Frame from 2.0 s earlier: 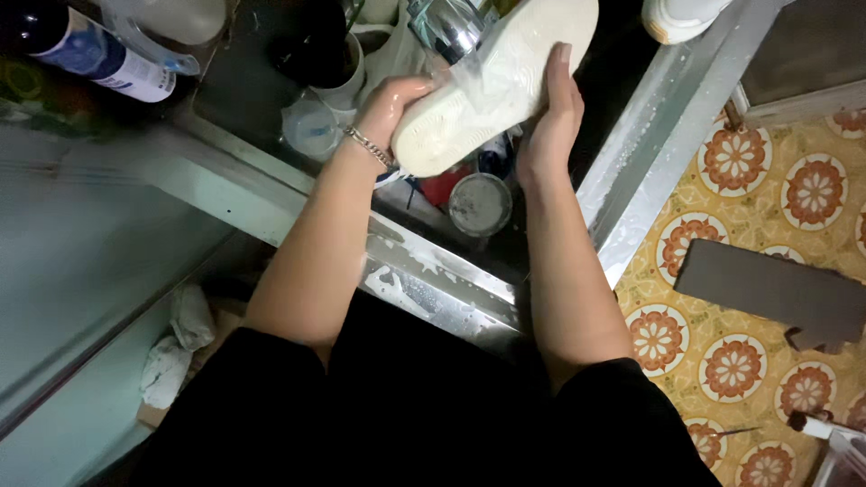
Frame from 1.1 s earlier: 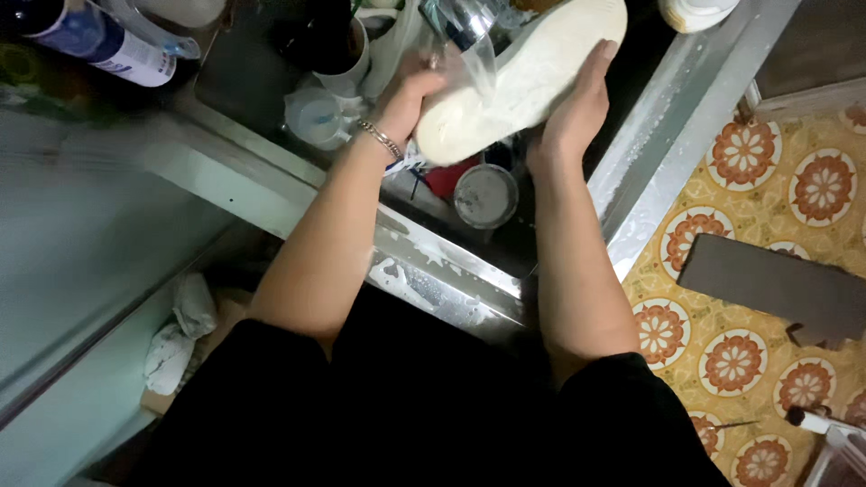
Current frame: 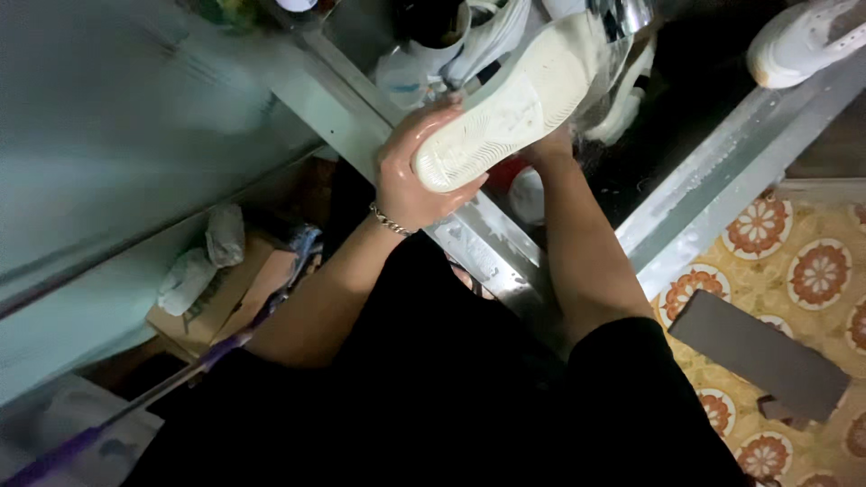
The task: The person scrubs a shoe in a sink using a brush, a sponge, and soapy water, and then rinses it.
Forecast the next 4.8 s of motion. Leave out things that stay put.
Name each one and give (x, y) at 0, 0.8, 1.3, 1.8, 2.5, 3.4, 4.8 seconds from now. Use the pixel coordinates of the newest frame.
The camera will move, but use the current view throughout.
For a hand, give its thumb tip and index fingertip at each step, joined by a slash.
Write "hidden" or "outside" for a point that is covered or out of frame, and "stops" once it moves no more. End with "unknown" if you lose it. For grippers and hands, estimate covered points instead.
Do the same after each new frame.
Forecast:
white sneaker with lettered strap: (511, 106) (516, 179) (545, 200) (549, 216) (549, 215) (545, 208) (545, 206)
green scrub brush: hidden hidden (551, 223) (519, 224) (520, 216) (535, 223) (573, 222)
left hand: (488, 172)/(458, 112) (498, 231)/(476, 190) (514, 238)/(521, 188) (520, 249)/(527, 195) (517, 249)/(527, 191) (529, 241)/(527, 191) (521, 234)/(529, 191)
right hand: (519, 129)/(530, 108) (529, 206)/(537, 202) (543, 250)/(561, 219) (514, 255)/(520, 229) (530, 242)/(544, 221) (526, 247)/(524, 235) (560, 227)/(567, 217)

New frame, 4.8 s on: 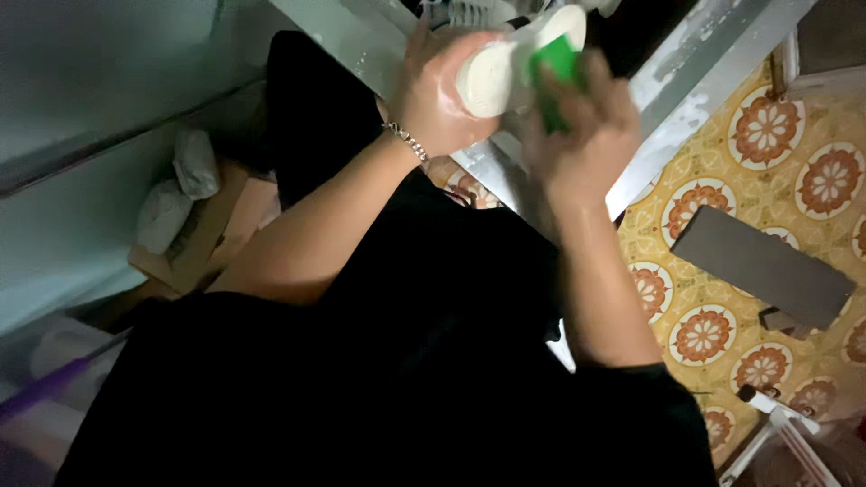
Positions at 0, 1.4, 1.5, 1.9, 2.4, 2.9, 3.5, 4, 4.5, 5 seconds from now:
white sneaker with lettered strap: (521, 62) (527, 68) (528, 70) (527, 71) (530, 72) (529, 70) (529, 71) (528, 71) (535, 77) (532, 77)
green scrub brush: (555, 81) (520, 85) (518, 95) (515, 102) (534, 106) (527, 89) (528, 84) (521, 87) (536, 127) (529, 126)
left hand: (498, 105)/(502, 42) (507, 109)/(504, 51) (509, 107)/(508, 54) (505, 117)/(505, 54) (505, 112)/(509, 56) (500, 101)/(510, 49) (492, 106)/(505, 55) (500, 107)/(506, 55) (501, 122)/(510, 67) (496, 115)/(508, 59)
right hand: (537, 77)/(544, 58) (517, 119)/(507, 87) (521, 118)/(504, 101) (514, 120)/(500, 104) (521, 113)/(513, 105) (519, 104)/(511, 92) (512, 104)/(506, 99) (522, 117)/(504, 96) (515, 135)/(518, 123) (514, 131)/(521, 117)

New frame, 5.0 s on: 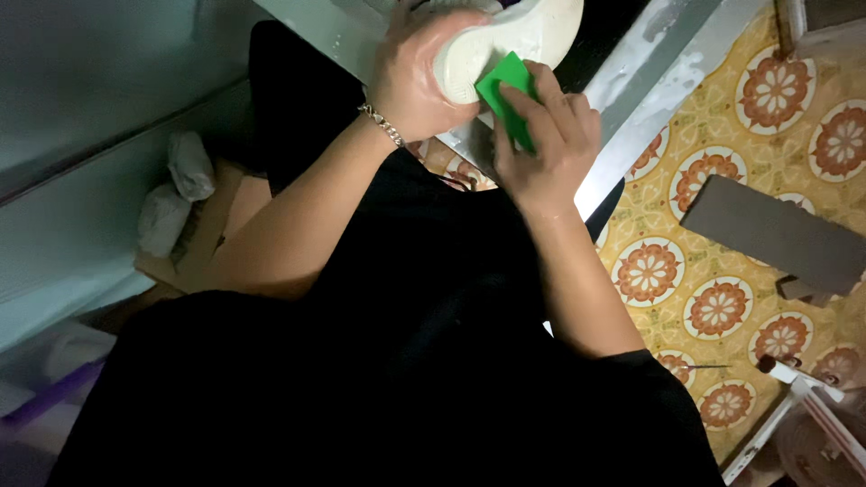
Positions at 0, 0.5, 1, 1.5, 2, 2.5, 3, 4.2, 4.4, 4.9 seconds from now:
green scrub brush: (510, 97) (502, 82) (491, 73) (540, 70) (482, 66) (534, 55) (557, 25) (546, 67) (538, 79) (536, 57)
left hand: (477, 89)/(483, 27) (475, 91)/(485, 19) (467, 87)/(485, 20) (483, 93)/(485, 20) (462, 77)/(476, 24) (486, 96)/(482, 20) stops
right hand: (495, 103)/(500, 88) (512, 91)/(496, 86) (495, 92)/(472, 84) (538, 85)/(577, 41) (470, 83)/(483, 44) (500, 83)/(518, 70) (545, 44)/(555, 3) (531, 73)/(551, 41) (532, 98)/(535, 63) (536, 80)/(519, 56)

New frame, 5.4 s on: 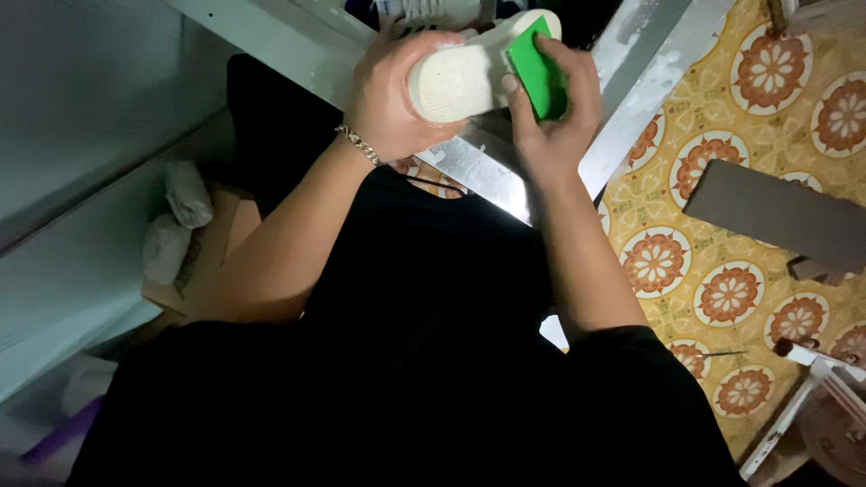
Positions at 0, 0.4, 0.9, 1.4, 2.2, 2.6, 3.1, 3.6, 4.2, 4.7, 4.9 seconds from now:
white sneaker with lettered strap: (484, 70) (482, 69) (479, 68) (479, 67) (453, 5) outside outside outside outside outside outside
green scrub brush: (536, 69) (515, 55) (513, 50) (498, 67) (569, 18) (445, 37) stops
left hand: (459, 114)/(455, 43) (464, 115)/(458, 45) (465, 117)/(457, 43) (465, 113)/(456, 48) (449, 81)/(419, 5) (464, 15)/outside outside outside outside outside outside
right hand: (515, 73)/(540, 43) (482, 75)/(520, 28) (476, 76)/(518, 24) (479, 80)/(499, 39) (546, 35)/outside outside outside outside outside outside outside

